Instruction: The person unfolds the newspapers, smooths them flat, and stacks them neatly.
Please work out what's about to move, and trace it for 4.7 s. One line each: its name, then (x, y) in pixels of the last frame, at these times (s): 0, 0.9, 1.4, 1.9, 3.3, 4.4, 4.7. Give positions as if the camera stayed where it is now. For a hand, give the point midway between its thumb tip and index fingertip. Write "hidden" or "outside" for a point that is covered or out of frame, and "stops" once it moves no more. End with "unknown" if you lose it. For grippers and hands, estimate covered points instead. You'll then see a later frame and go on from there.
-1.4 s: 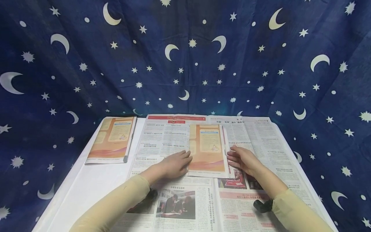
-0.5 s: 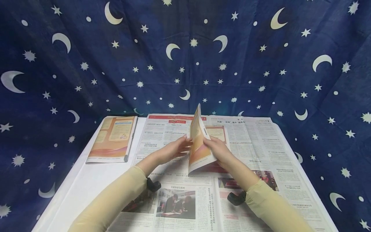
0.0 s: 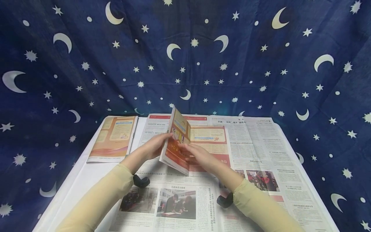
newspaper with orange back page: (189, 146) (190, 149) (191, 149) (191, 150) (196, 144) (206, 157) (207, 160)
left hand: (174, 134) (154, 151) (155, 149) (158, 147) (159, 126) (168, 123) (169, 141)
right hand: (183, 145) (226, 167) (226, 170) (227, 169) (232, 126) (242, 127) (243, 129)

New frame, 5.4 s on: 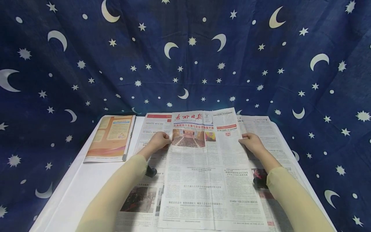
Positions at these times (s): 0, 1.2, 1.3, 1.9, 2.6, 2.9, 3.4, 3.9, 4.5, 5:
left hand: (170, 143) (202, 154) (209, 161) (216, 161) (217, 150) (218, 151) (211, 145) (175, 137) (141, 140) (134, 147)
right hand: (242, 139) (247, 149) (246, 148) (239, 149) (220, 147) (218, 148) (230, 146) (258, 145) (285, 149) (293, 154)

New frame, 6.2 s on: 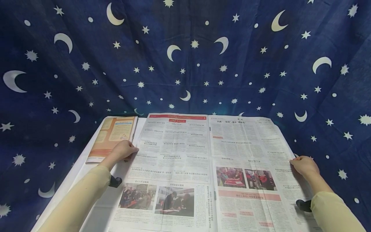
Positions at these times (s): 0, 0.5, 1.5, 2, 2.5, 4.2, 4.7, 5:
newspaper with orange back page: (114, 135) (114, 135) (114, 135) (114, 135) (114, 135) (115, 138) (127, 125) (148, 125)
left hand: (135, 153) (135, 154) (134, 152) (121, 139) (97, 146) (91, 147) (106, 135) (127, 134)
right hand: (298, 164) (298, 165) (299, 164) (274, 147) (216, 140) (152, 151) (154, 144) (165, 136)

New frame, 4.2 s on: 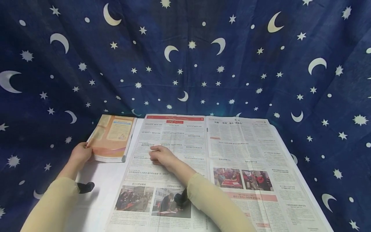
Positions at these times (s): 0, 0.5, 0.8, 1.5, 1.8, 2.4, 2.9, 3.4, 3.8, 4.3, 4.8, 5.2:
newspaper with orange back page: (112, 139) (125, 126) (146, 125) (190, 137) (201, 143) (207, 149) (206, 150) (206, 150) (206, 147) (201, 143) (185, 141) (185, 145)
left hand: (88, 148) (103, 136) (124, 135) (174, 149) (187, 157) (191, 161) (189, 160) (191, 163) (192, 162) (194, 142) (177, 136) (162, 142)
right hand: (149, 152) (152, 144) (162, 136) (208, 143) (220, 149) (226, 154) (226, 154) (227, 152) (226, 148) (211, 136) (187, 139) (202, 144)

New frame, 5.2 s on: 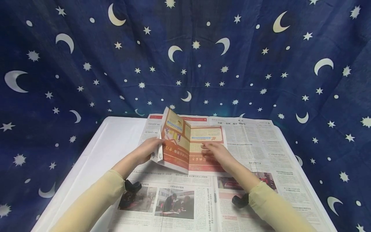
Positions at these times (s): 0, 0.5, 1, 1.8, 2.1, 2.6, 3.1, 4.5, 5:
newspaper with orange back page: (189, 146) (189, 146) (189, 148) (189, 149) (190, 149) (192, 146) (191, 146) (205, 159) (209, 166)
left hand: (166, 142) (157, 149) (153, 147) (155, 145) (157, 144) (156, 134) (158, 130) (169, 142) (170, 148)
right hand: (205, 144) (233, 144) (230, 150) (230, 149) (230, 145) (228, 146) (230, 142) (243, 135) (243, 144)

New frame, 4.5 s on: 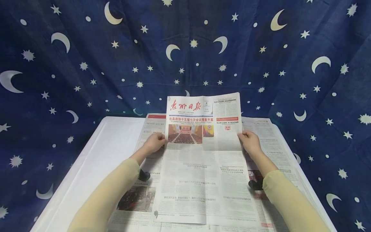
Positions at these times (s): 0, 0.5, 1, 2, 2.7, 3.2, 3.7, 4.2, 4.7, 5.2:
newspaper with orange back page: (204, 158) (207, 165) (207, 167) (209, 169) stops
left hand: (167, 142) (169, 148) (169, 149) (209, 151) (228, 148) (226, 142) (222, 139) (220, 140) (218, 142) (225, 145)
right hand: (241, 134) (242, 143) (244, 145) (248, 153) (243, 143) (228, 141) (220, 142) (221, 142) (223, 142) (223, 138)

